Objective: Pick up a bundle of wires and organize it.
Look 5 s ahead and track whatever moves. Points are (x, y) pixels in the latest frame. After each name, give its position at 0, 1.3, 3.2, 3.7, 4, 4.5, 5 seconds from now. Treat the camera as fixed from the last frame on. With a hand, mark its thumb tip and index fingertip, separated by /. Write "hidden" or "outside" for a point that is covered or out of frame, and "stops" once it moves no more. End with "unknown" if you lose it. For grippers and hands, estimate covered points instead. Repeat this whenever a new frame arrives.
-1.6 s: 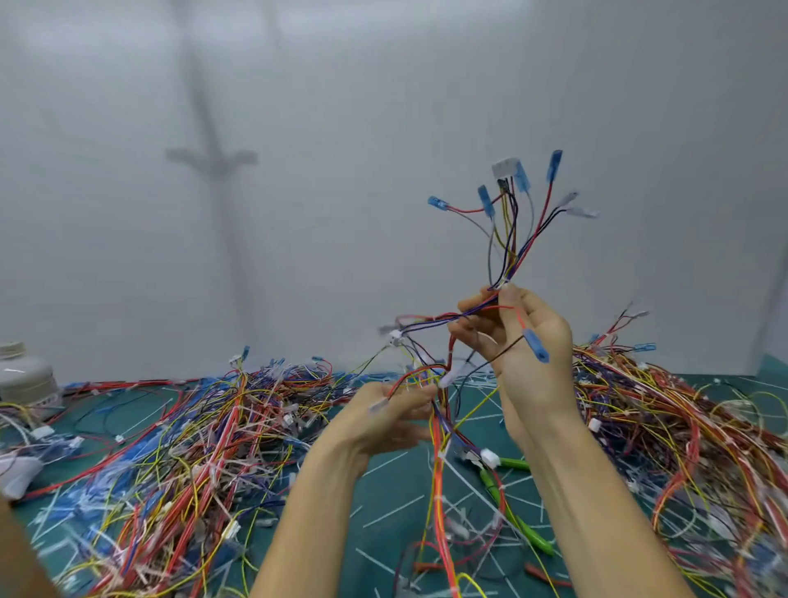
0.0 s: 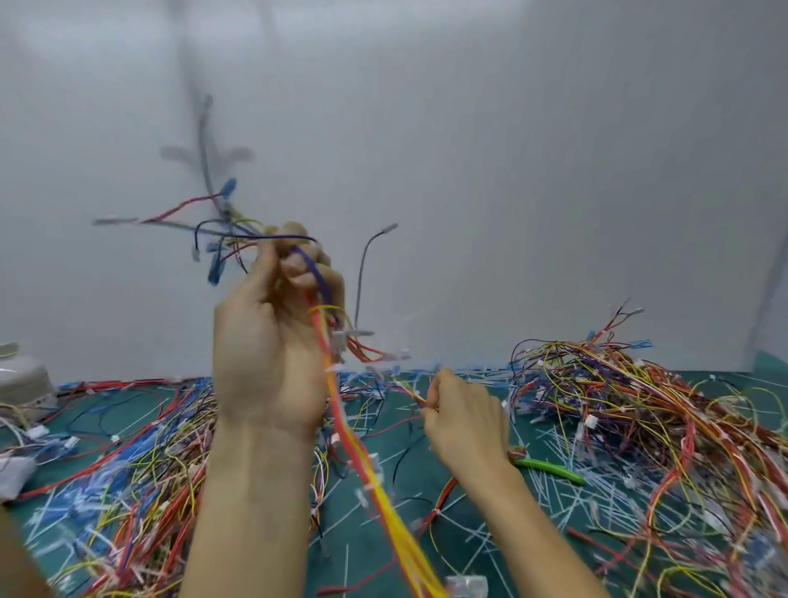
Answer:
multicolored wire harness with zip ties: (326, 358) (283, 365) (363, 365) (389, 366) (351, 363) (414, 365) (457, 386)
red and yellow wire harness: (441, 493) (502, 434) (645, 482) (645, 482) (645, 482) hidden hidden
left hand: (291, 250)/(286, 241) (260, 293)/(264, 288) (358, 262)/(377, 270) (386, 271)/(400, 281) (350, 272)/(365, 272) (377, 306)/(374, 274) (450, 342)/(441, 289)
right hand: (425, 401)/(429, 394) (501, 349)/(524, 350) unknown

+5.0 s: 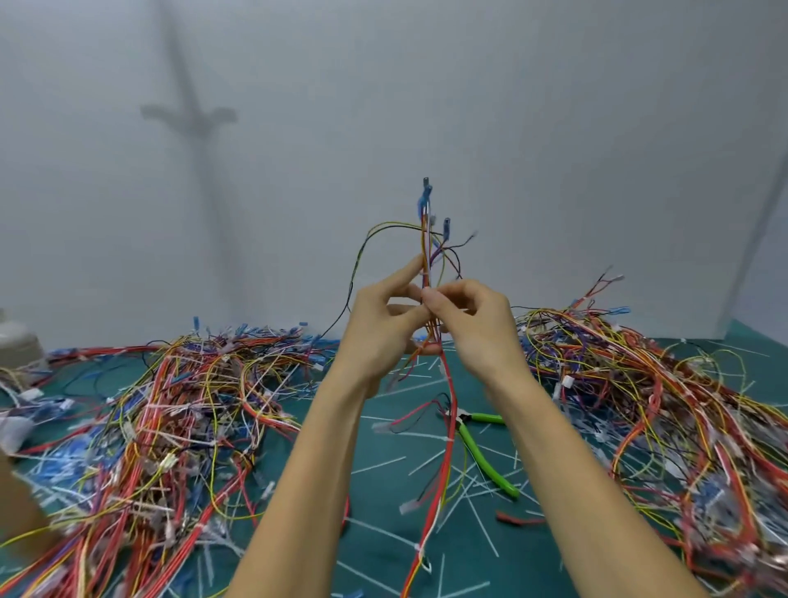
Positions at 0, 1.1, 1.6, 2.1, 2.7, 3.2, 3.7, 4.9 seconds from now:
multicolored wire harness with zip ties: (440, 345) (452, 332) (449, 328) (409, 323) (392, 318) (395, 309) (445, 280) (428, 200)
left hand: (434, 303)/(426, 253) (354, 237)/(358, 240) (441, 306)/(430, 301) (400, 287)/(399, 283) (381, 275)/(384, 270) (372, 255)/(367, 246) (418, 263)/(393, 248) (302, 211)/(355, 214)
right hand: (426, 285)/(428, 294) (445, 278)/(447, 268) (449, 269)/(452, 266) (469, 261)/(463, 250) (485, 243)/(470, 249) (391, 342)/(385, 345) (424, 288)/(417, 282) (486, 267)/(481, 260)

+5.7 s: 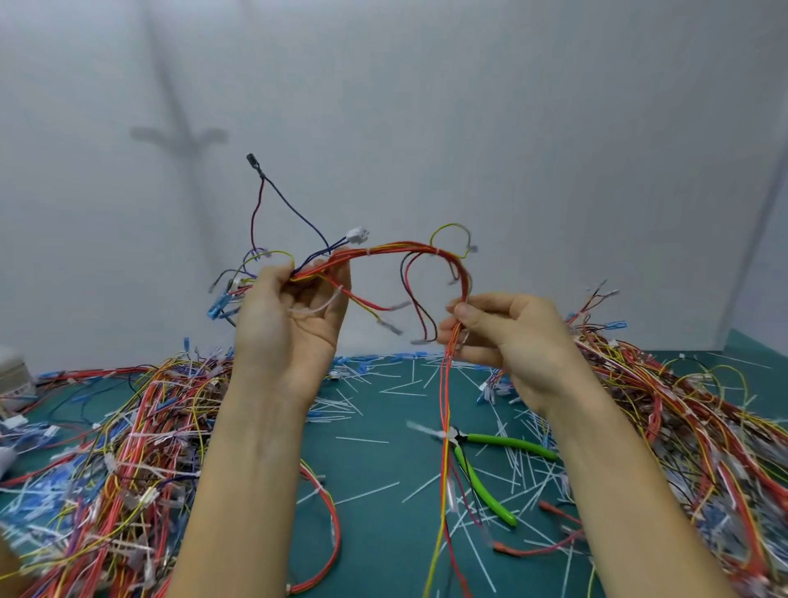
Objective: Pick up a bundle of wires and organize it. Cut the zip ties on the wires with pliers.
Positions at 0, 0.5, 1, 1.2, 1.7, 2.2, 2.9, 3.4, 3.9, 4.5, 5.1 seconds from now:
multicolored wire harness with zip ties: (400, 248) (359, 353) (408, 353) (415, 330) (419, 338) (389, 326) (378, 338) (373, 344) (362, 348) (361, 337) (361, 335)
green-handled cutting pliers: (480, 456) (480, 456) (480, 456) (480, 456) (480, 456) (480, 456) (480, 456) (474, 455) (420, 379) (500, 289) (423, 337)
left hand: (299, 255)/(306, 261) (332, 283)/(355, 294) (401, 293)/(398, 305) (426, 308)/(434, 295) (414, 307)/(434, 300) (415, 269)/(406, 293) (395, 285)/(394, 300) (371, 275)/(370, 287) (361, 286)/(373, 296) (355, 276)/(364, 285) (356, 266)/(368, 270)
right hand: (455, 310)/(449, 310) (471, 323)/(452, 323) (420, 275)/(437, 263) (435, 274)/(441, 266) (455, 282)/(453, 277) (460, 274)/(459, 261) (433, 263)/(421, 265) (493, 429)/(480, 415) (426, 370)/(424, 360) (484, 249)/(472, 279) (402, 303)/(390, 342)

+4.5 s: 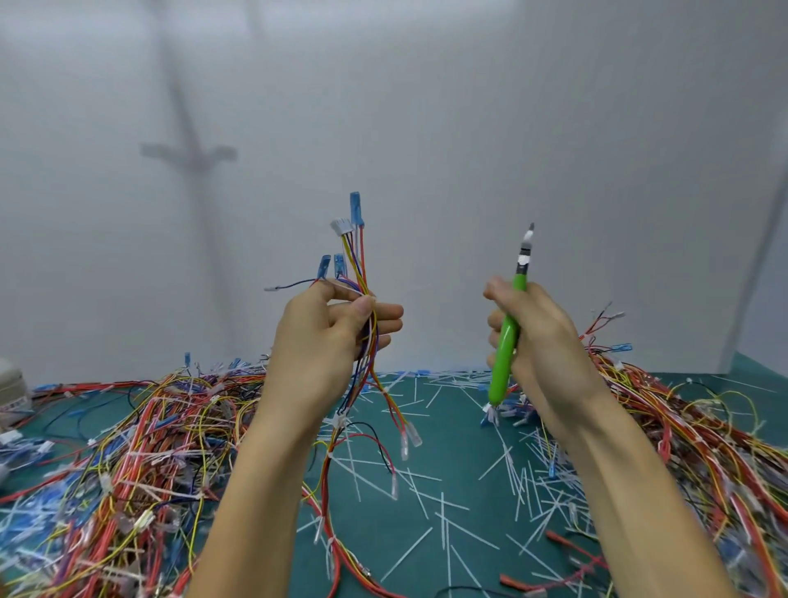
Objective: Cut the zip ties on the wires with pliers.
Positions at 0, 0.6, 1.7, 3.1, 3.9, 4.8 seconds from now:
multicolored wire harness with zip ties: (367, 358) (368, 356) (377, 350) (385, 353) (345, 349) (344, 354)
green-handled cutting pliers: (512, 314) (434, 362) (429, 356) (470, 316) (453, 377) (451, 391)
left hand: (362, 296)/(371, 305) (364, 285)/(375, 290) (375, 284)/(387, 289) (428, 343)/(413, 255) (382, 324)/(332, 227) (382, 336)/(346, 233)
right hand: (493, 272)/(480, 300) (409, 324)/(396, 363) (403, 315)/(399, 368) (418, 320)/(430, 309) (420, 337)/(427, 403) (414, 349)/(420, 405)

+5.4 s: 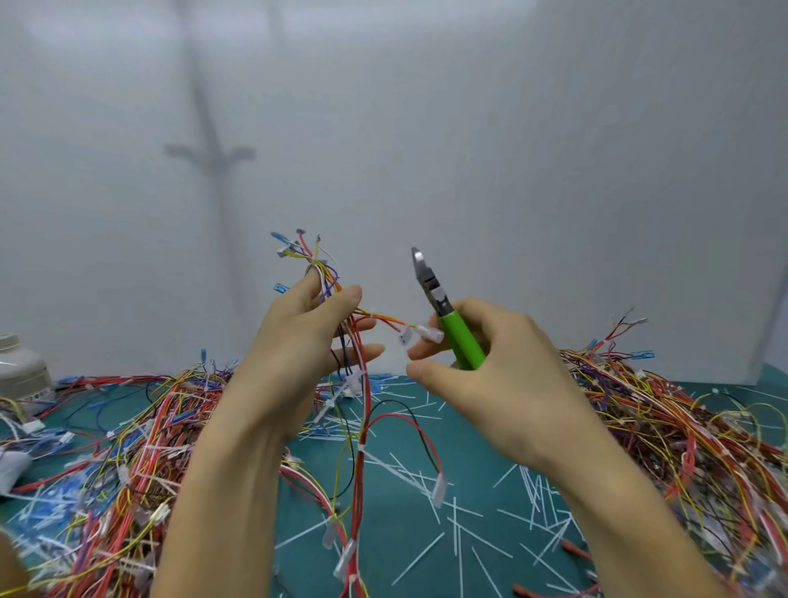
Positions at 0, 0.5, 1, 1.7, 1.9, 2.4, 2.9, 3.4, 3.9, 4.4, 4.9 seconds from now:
multicolored wire harness with zip ties: (361, 364) (417, 346) (437, 340) (419, 342) (404, 342) (406, 342) (405, 345) (401, 345) (362, 362) (347, 363) (356, 361)
green-handled cutting pliers: (454, 327) (469, 324) (489, 321) (487, 337) (483, 371) (484, 356) (474, 354) (475, 333) (494, 391) (466, 370) (455, 392)
left hand: (359, 284)/(361, 271) (357, 264)/(381, 278) (376, 263)/(378, 258) (431, 332)/(361, 246) (413, 323)/(343, 251) (405, 329)/(349, 258) (398, 325)/(353, 264) (395, 325)/(355, 258) (359, 298)/(362, 290) (353, 281)/(332, 290) (355, 275)/(358, 275)
right hand: (402, 358)/(422, 345) (401, 344)/(428, 327) (436, 327)/(450, 313) (444, 309)/(443, 334) (452, 325)/(448, 379) (450, 349)/(470, 366) (435, 351)/(457, 356) (448, 311)/(453, 352) (459, 427)/(456, 410) (438, 358)/(439, 376) (428, 359)/(415, 360)

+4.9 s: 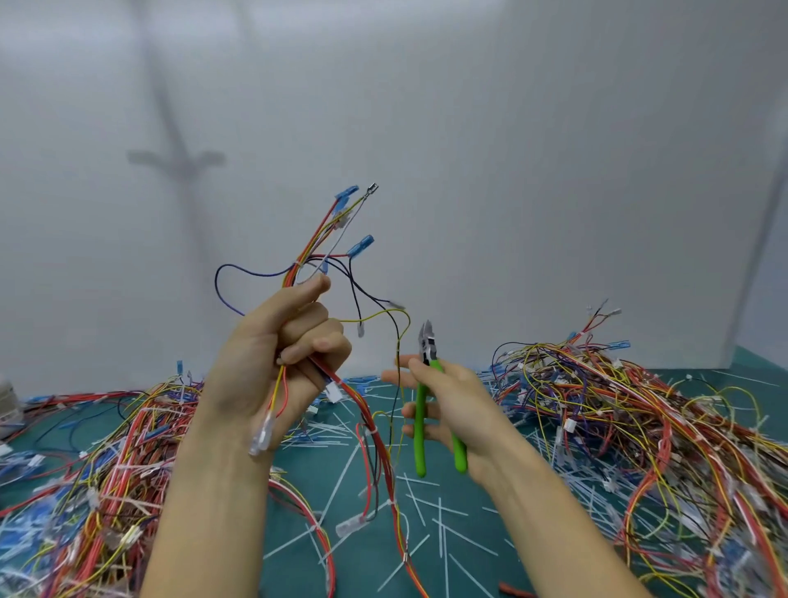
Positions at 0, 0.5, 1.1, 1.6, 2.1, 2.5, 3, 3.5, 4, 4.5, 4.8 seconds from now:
multicolored wire harness with zip ties: (326, 367) (354, 363) (314, 367) (319, 374) (326, 373) (330, 371) (345, 364) (419, 336) (416, 339) (378, 350) (386, 347)
green-handled cutting pliers: (435, 392) (448, 345) (407, 366) (412, 375) (418, 376) (419, 370) (427, 349) (492, 311) (513, 301) (469, 349) (452, 382)
left hand: (321, 279)/(324, 279) (390, 299)/(364, 325) (345, 287)/(291, 298) (357, 287)/(301, 299) (361, 289)/(309, 302) (346, 285)/(320, 299) (326, 336)/(343, 278) (367, 316)/(339, 287) (421, 372)/(423, 373) (375, 329)/(380, 328) (376, 323)/(384, 309)
right hand: (406, 360)/(394, 362) (411, 321)/(409, 328) (391, 316)/(381, 370) (386, 320)/(382, 374) (388, 315)/(389, 371) (397, 304)/(389, 367) (375, 343)/(381, 350) (450, 288)/(457, 295) (479, 263)/(481, 276) (441, 285)/(432, 344) (403, 340)/(431, 390)

